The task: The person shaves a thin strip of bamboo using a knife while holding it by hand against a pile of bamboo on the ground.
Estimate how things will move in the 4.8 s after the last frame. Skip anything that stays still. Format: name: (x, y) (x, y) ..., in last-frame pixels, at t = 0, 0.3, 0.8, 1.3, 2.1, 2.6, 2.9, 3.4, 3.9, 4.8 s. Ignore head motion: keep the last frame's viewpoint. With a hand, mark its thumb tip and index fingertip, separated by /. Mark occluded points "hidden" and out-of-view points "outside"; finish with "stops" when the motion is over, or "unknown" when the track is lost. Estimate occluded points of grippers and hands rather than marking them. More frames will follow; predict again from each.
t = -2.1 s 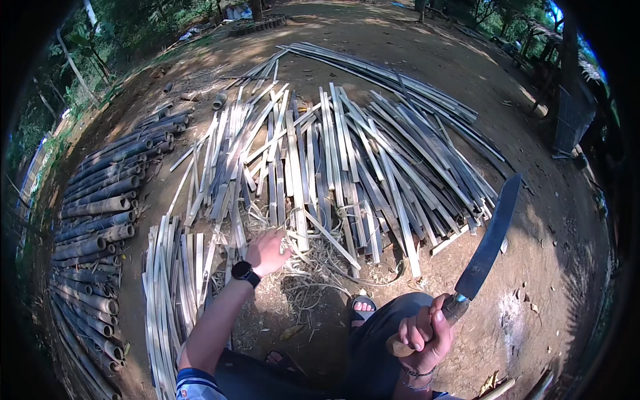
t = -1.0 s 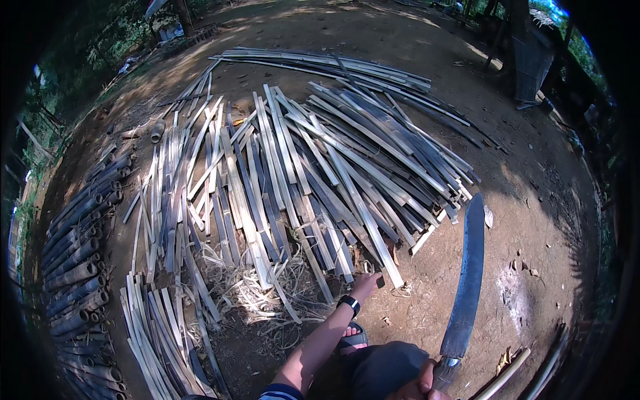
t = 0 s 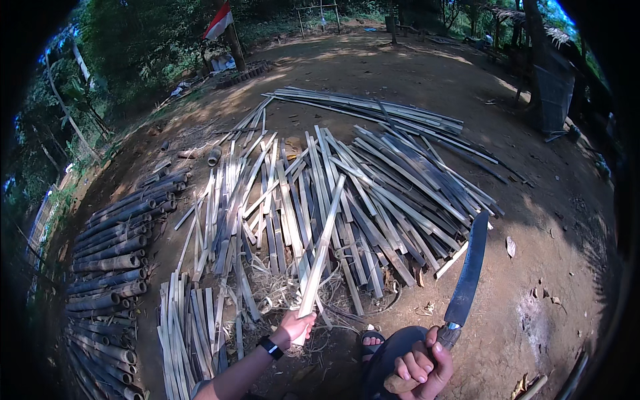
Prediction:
machete with wooden handle: (462, 298) (417, 295) (318, 268) (223, 206) (208, 275) (224, 240) (226, 252) (276, 260) (277, 285) (290, 286)
long pale bamboo strip: (323, 250) (226, 274) (128, 217) (124, 195) (163, 195) (184, 189) (204, 199) (249, 282) (267, 288) (273, 293)
left hand: (317, 316)/(314, 323) (239, 383)/(241, 390) (210, 356)/(214, 349) (190, 350)/(216, 340) (211, 351)/(241, 350) (221, 350)/(249, 351) (234, 348)/(263, 353) (258, 339)/(279, 348) (272, 340)/(293, 351) (280, 342)/(299, 353)
right hand: (438, 340)/(432, 341) (386, 341)/(386, 342) (304, 366)/(319, 364) (239, 292)/(256, 295) (261, 322)/(281, 305) (268, 293)/(291, 285) (270, 298)/(293, 287) (293, 277)/(322, 276) (283, 289)/(311, 295) (296, 297)/(321, 293)

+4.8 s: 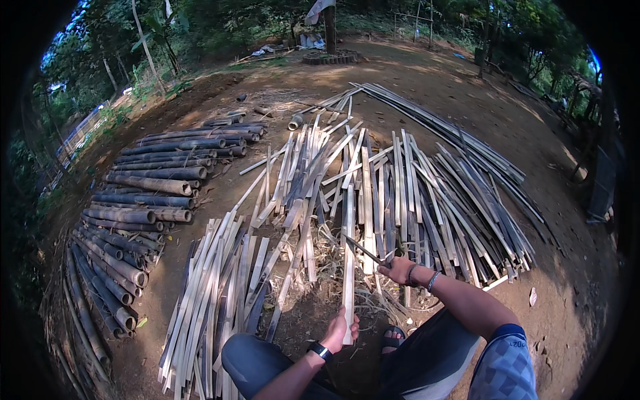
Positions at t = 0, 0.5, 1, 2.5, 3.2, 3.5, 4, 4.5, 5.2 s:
machete with wooden handle: (370, 255) (381, 254) (380, 260) (371, 239) (262, 236) (241, 303) (260, 303) (275, 305) (237, 307)
long pale bamboo strip: (349, 258) (351, 257) (341, 248) (222, 347) (188, 353) (170, 276) (195, 249) (191, 254) (178, 272)
left hand: (342, 305)/(357, 321) (342, 302)/(357, 317) (300, 282)/(334, 276) unknown
right hand: (375, 267)/(393, 270) (382, 264)/(400, 269) (387, 270)/(403, 274) (377, 248)/(396, 257) (283, 293)/(290, 297) (271, 352)/(277, 356) (270, 330)/(268, 349) (283, 330)/(282, 346) (257, 335)/(262, 346)

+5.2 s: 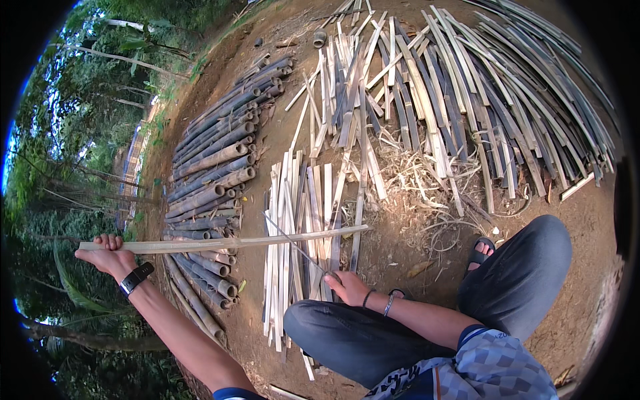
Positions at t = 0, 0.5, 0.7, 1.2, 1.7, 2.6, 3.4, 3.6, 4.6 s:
machete with wooden handle: (303, 252) (308, 247) (344, 240) (342, 234) (344, 238) (289, 254) (358, 238) (302, 245) (355, 237)
right hand: (327, 277)/(336, 285) (333, 273)/(340, 280) (354, 263)/(361, 275) (351, 265)/(356, 277) (352, 261)/(360, 275) (322, 278)/(329, 282) (364, 265)/(370, 274) (324, 272)/(333, 278) (359, 258)/(365, 269)

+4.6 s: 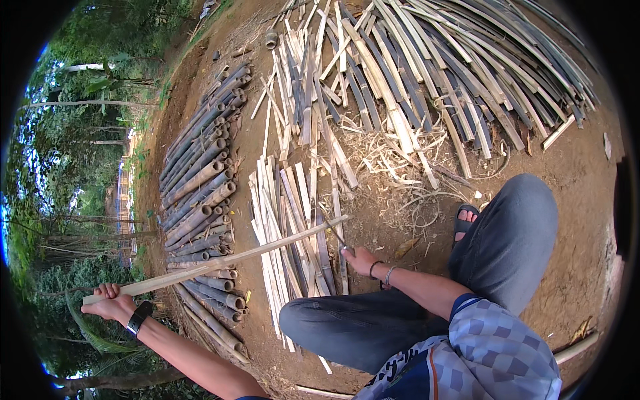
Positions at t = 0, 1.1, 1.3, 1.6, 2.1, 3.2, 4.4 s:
machete with wooden handle: (334, 231) (333, 234) (310, 237) (324, 236) (332, 237) (313, 237) (296, 245)
long pale bamboo strip: (217, 263) (216, 264) (215, 263) (216, 264) (218, 261) (222, 273) (219, 279)
left hand: (81, 311)/(99, 293) (77, 312)/(96, 294) (77, 311)/(95, 293) (77, 312)/(95, 295) (75, 309)/(92, 289) (88, 331)/(103, 312) (87, 342)/(103, 322)
right hand: (342, 250)/(352, 260) (344, 252)/(354, 260) (346, 254)/(353, 258) (338, 257)/(350, 264) (341, 255)/(352, 262) (331, 257)/(343, 266) (313, 263)/(332, 276)

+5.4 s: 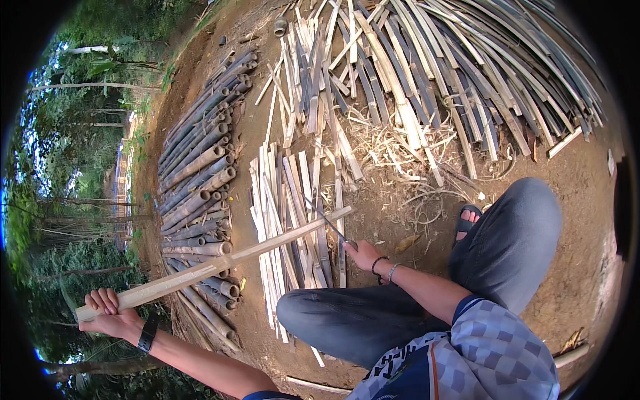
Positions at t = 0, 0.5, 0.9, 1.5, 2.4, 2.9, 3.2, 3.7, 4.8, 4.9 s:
machete with wooden handle: (331, 224) (338, 223) (349, 223) (331, 231) (362, 222) (362, 224) (315, 231) (320, 229) (320, 232) (326, 231)
right hand: (341, 242)/(352, 259) (349, 244)/(361, 256) (349, 240)/(359, 253) (339, 247)/(349, 256) (366, 236)/(375, 249) (364, 243)/(374, 253) (335, 251)/(345, 257) (334, 247)/(345, 257) (340, 250)/(350, 256) (349, 246)/(360, 253)

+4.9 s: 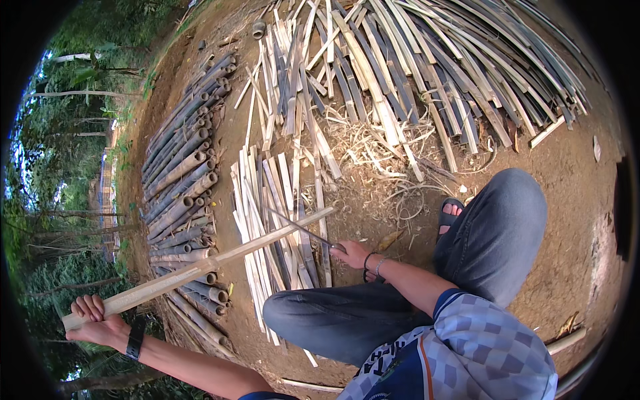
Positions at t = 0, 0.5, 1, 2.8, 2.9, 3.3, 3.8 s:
machete with wooden handle: (308, 231) (322, 227) (328, 228) (343, 215) (342, 215) (352, 220) (319, 220)
long pale bamboo strip: (206, 264) (207, 264) hidden (212, 277) (211, 278) stops
right hand: (332, 244)/(343, 251) (339, 246)/(351, 251) (341, 243)/(355, 251) (348, 230)/(360, 247) (347, 230)/(358, 247) (353, 230)/(365, 245) (330, 238)/(343, 252)

